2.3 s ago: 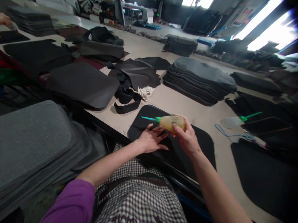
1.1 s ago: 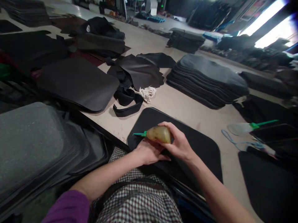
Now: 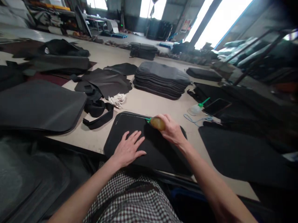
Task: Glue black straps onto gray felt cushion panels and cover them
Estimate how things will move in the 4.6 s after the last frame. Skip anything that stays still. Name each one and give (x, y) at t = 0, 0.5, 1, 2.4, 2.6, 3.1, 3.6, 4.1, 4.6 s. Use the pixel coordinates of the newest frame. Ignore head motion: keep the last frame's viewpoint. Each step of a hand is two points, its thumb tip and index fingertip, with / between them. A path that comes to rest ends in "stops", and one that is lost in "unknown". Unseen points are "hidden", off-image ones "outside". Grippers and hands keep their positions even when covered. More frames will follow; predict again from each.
amber glue bottle with green nozzle: (157, 123) (199, 137) (221, 165) (142, 175) (133, 167) (127, 147) (144, 175) (190, 161) (164, 146)
left hand: (146, 152)/(145, 138) (145, 152)/(146, 139) (144, 152)/(146, 139) (132, 131)/(139, 128) (130, 123)/(139, 125) (132, 115)/(138, 119) (132, 117)/(138, 121) (141, 142)/(143, 135) (170, 195)/(169, 180)
right hand: (161, 127)/(156, 117) (200, 143)/(199, 130) (223, 174)/(222, 157) (145, 181)/(144, 167) (134, 173)/(134, 158) (124, 152)/(127, 139) (145, 178)/(141, 160) (194, 160)/(188, 153) (163, 149)/(166, 138)

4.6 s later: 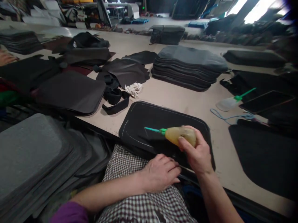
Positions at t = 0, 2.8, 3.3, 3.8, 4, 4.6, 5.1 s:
gray felt panel: (26, 149) (26, 149) (26, 149) (26, 149) outside outside hidden
left hand: (181, 184)/(181, 171) (61, 154)/(52, 148) (55, 156)/(51, 151) (47, 155)/(52, 155) (43, 155)/(48, 157) outside outside

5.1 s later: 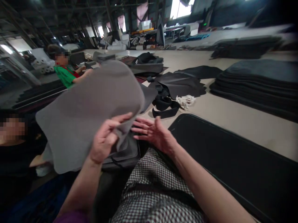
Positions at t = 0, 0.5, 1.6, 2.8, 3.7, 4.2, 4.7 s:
gray felt panel: (88, 115) (167, 163) (245, 166) (231, 154) (242, 163) (232, 161) (225, 158)
left hand: (119, 129)/(119, 127) (148, 152)/(146, 149) unknown
right hand: (152, 118)/(136, 121) (196, 157)/(189, 150) outside outside outside/(297, 218) outside/(291, 221) outside/(291, 221)

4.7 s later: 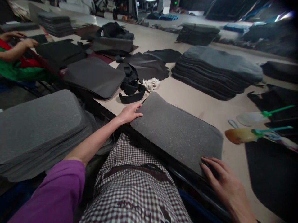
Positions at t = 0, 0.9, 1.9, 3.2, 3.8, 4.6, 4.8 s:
amber glue bottle with green nozzle: (240, 136) (240, 136) (240, 136) (240, 136) (240, 136) (266, 133) (295, 144)
right hand: (203, 167)/(202, 161) (204, 167)/(202, 160) (208, 166)/(205, 159) (198, 135)/(207, 125) (220, 143)/(226, 137) (287, 137)/(280, 134) outside

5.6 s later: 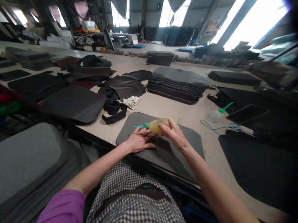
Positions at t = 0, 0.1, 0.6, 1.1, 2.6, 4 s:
amber glue bottle with green nozzle: (158, 126) (150, 127) (139, 130) (136, 131) (151, 115) (234, 141)
left hand: (155, 147)/(156, 134) (154, 147)/(155, 134) (153, 146)/(152, 130) (152, 143)/(153, 131) (152, 137)/(150, 124) (149, 137)/(149, 127)
right hand: (160, 125)/(160, 123) (149, 128)/(151, 123) (135, 134)/(138, 122) (132, 135)/(133, 125) (149, 118)/(150, 109) (229, 143)/(236, 134)

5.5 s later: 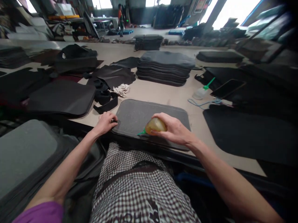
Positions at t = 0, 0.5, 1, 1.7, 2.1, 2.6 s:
amber glue bottle with green nozzle: (156, 126) (210, 141) (209, 145) (220, 147) (230, 153) (239, 153)
left hand: (117, 123)/(116, 121) (117, 123)/(114, 121) (118, 122)/(117, 121) (152, 130)/(155, 122) stops
right hand: (153, 130)/(151, 120) (208, 146)/(206, 133) (209, 148)/(206, 136) (220, 149)/(218, 140) (231, 154)/(231, 144) (238, 155)/(238, 144)

